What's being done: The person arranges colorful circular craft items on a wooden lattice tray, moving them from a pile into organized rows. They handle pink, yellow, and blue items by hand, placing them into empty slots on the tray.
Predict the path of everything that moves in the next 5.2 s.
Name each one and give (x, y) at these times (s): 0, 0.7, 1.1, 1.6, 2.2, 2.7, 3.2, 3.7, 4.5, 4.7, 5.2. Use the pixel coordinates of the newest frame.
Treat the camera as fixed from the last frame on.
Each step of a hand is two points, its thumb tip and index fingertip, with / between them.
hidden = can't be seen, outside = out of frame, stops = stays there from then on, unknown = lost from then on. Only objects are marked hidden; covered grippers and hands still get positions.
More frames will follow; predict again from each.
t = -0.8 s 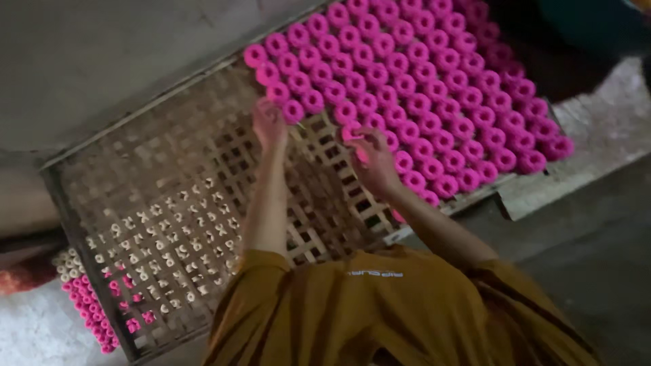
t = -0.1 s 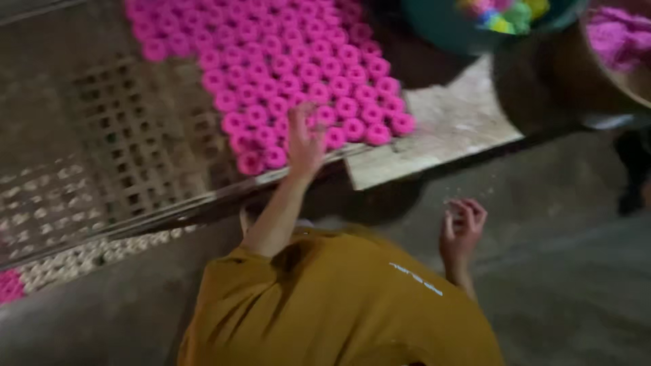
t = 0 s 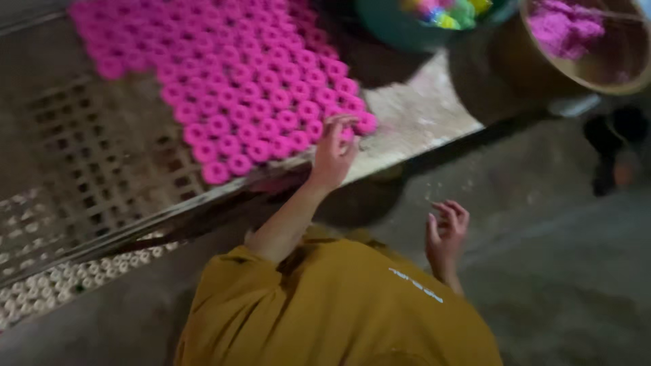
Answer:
dough-coated table knife: (615, 14) (615, 14) (615, 14) (615, 14) outside outside outside outside (585, 87) (560, 90) (544, 100)
left hand: (355, 135)/(351, 117) (560, 119)/(582, 102) (617, 60)/(643, 37) (544, 73)/(541, 50) (555, 101)/(533, 86) outside outside outside (599, 122)/(619, 126) (577, 123)/(598, 129) (568, 130)/(587, 131)
right hand: (432, 213)/(435, 203) (512, 215)/(520, 209) (582, 214)/(589, 208) outside outside outside outside outside outside outside (636, 15)/outside

